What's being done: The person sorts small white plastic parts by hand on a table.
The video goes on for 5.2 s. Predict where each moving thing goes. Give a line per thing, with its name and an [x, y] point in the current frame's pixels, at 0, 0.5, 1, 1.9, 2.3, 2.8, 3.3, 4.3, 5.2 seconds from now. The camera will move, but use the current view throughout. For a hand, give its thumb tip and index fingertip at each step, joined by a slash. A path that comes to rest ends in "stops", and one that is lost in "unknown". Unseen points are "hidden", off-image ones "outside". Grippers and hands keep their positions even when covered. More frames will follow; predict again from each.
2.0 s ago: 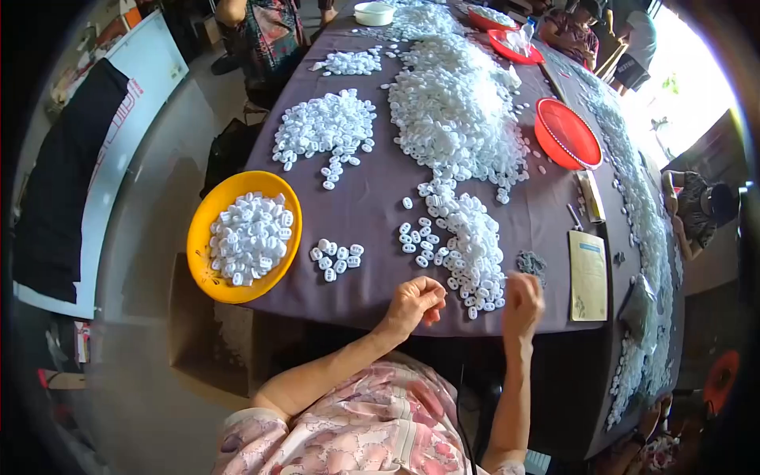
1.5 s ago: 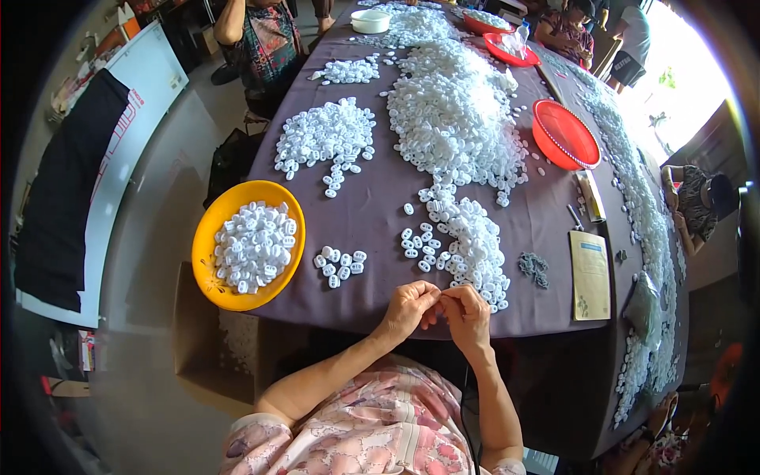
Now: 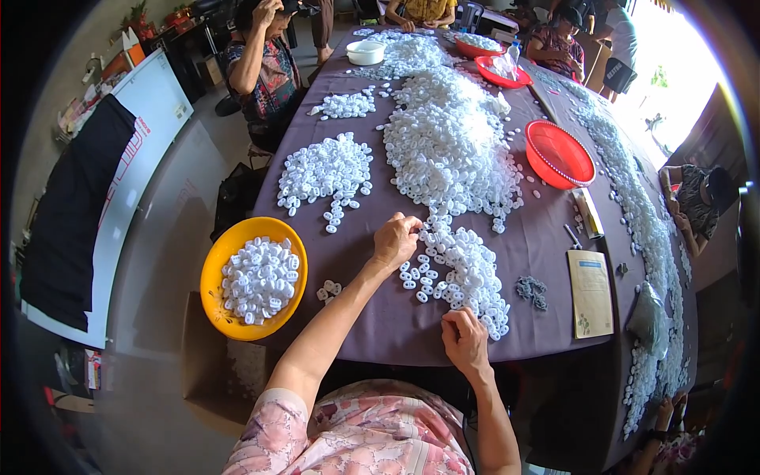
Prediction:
white oval plastic shell: hidden hidden hidden [430, 315] [427, 319] [423, 318] [423, 319] [423, 319] [407, 310]
left hand: [415, 233]/[416, 229] [426, 237]/[424, 230] [417, 234]/[418, 230] [425, 316]/[429, 312] [428, 319]/[429, 324] [421, 315]/[423, 318] [423, 315]/[424, 321] [423, 316]/[426, 320] [405, 308]/[409, 308]

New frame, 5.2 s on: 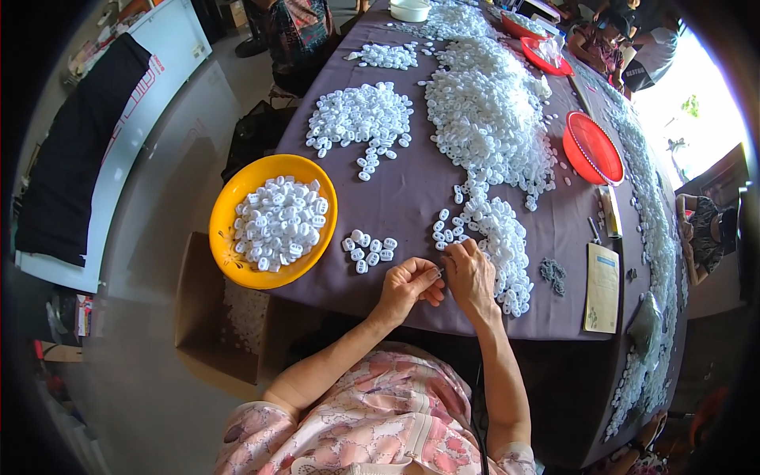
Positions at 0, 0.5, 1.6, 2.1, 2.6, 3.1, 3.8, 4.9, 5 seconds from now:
right hand: [447, 258]/[450, 252] [451, 271]/[449, 264] [453, 275]/[453, 266] [455, 276]/[455, 269] [450, 278]/[450, 269] [445, 286]/[451, 266] [445, 290]/[449, 271] [437, 292]/[443, 275] [438, 291]/[443, 276]

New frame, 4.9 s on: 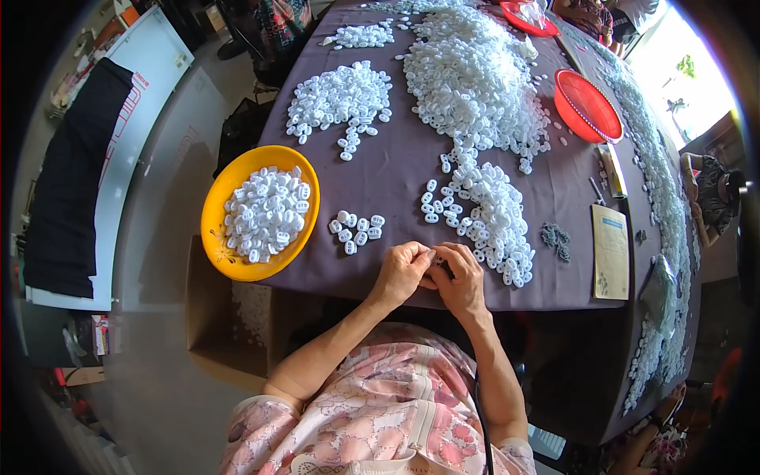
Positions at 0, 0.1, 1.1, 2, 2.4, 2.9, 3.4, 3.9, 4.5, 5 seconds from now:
white oval plastic shell: [433, 256] [433, 257] hidden hidden hidden hidden hidden hidden [376, 233] [376, 233]
white oval plastic shell: [445, 167] [445, 167] [445, 167] [445, 167] [445, 167] [445, 167] [445, 167] [443, 161] [443, 211] [442, 266]
left hand: [432, 249]/[436, 259] [432, 250]/[436, 260] [429, 254]/[432, 261] [369, 229]/[360, 235] [389, 223]/[379, 227] [430, 196]/[428, 197] [435, 180]/[435, 178] [441, 165]/[441, 157] [453, 208]/[451, 208] [438, 263]/[441, 261]
right hand: [433, 267]/[436, 249] [434, 267]/[437, 250] [432, 266]/[434, 253] [553, 252]/[554, 251] [550, 247]/[552, 249] [548, 255]/[549, 258] [547, 259]/[549, 262] [548, 257]/[549, 257] [547, 258]/[546, 256] [451, 270]/[453, 258]

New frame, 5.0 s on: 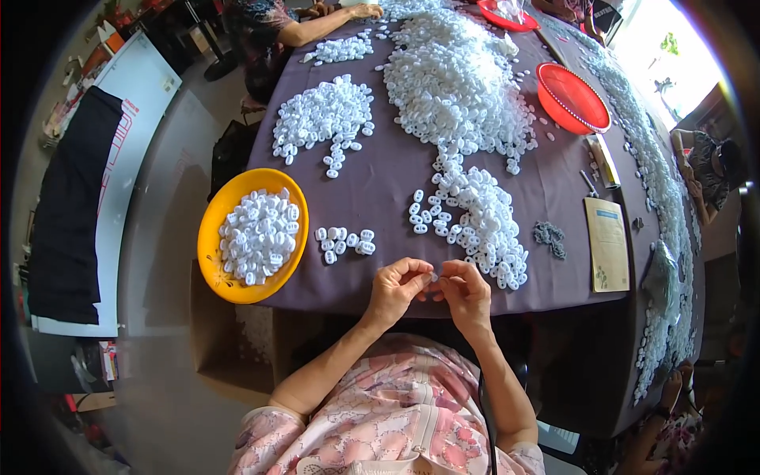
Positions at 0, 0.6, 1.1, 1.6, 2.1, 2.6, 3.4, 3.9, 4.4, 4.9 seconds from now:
white oval plastic shell: [433, 277] [431, 284] [432, 281] [431, 283] [433, 278] [433, 277] [432, 275] [428, 270] [417, 265] [418, 265]
white oval plastic shell: [420, 228] [420, 228] [420, 228] [420, 228] [420, 228] [420, 228] [420, 228] [420, 228] [418, 232] [426, 242]
left hand: [429, 274]/[432, 271] [429, 280]/[433, 277] [430, 277]/[434, 275] [433, 279]/[436, 277] [432, 276]/[435, 270] [433, 273]/[434, 271] [432, 270]/[435, 271] [427, 267]/[430, 267] [418, 261]/[421, 261] [415, 261]/[419, 260]
right hand: [444, 280]/[444, 267] [442, 281]/[440, 271] [445, 282]/[440, 272] [443, 283]/[439, 275] [443, 279]/[443, 269] [441, 280]/[438, 272] [442, 277]/[441, 274] [438, 264]/[438, 261] [422, 235]/[427, 232] [426, 244]/[428, 237]

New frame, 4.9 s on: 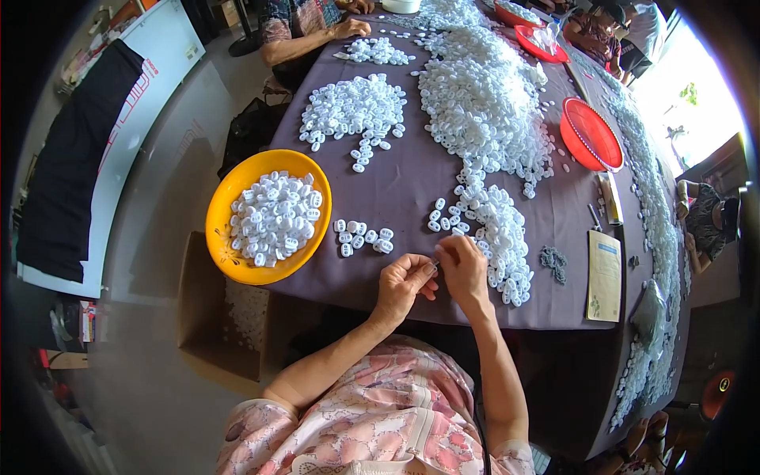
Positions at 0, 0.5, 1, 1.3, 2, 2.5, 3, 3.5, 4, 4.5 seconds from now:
white oval plastic shell: [443, 248] [450, 259] [448, 262] [446, 263] [445, 260] [446, 267] [443, 269] [440, 271] [439, 274] [434, 273]
right hand: [442, 250]/[445, 244] [451, 262]/[452, 257] [448, 264]/[451, 258] [448, 265]/[449, 260] [438, 274]/[445, 256] [439, 274]/[443, 255] [438, 271]/[441, 258] [436, 275]/[439, 260] stops

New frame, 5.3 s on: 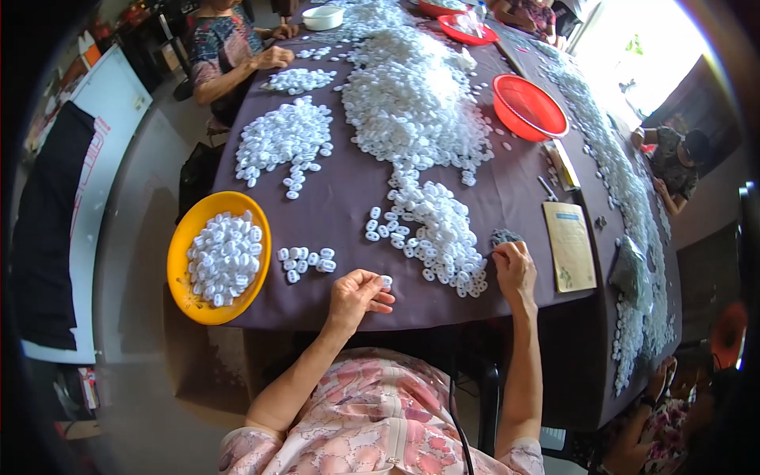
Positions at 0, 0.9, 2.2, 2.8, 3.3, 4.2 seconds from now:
left hand: [378, 275]/[382, 281] [387, 241]/[385, 235] [402, 239]/[403, 233] [397, 212]/[404, 204] [384, 209]/[386, 205] [408, 231]/[407, 231]

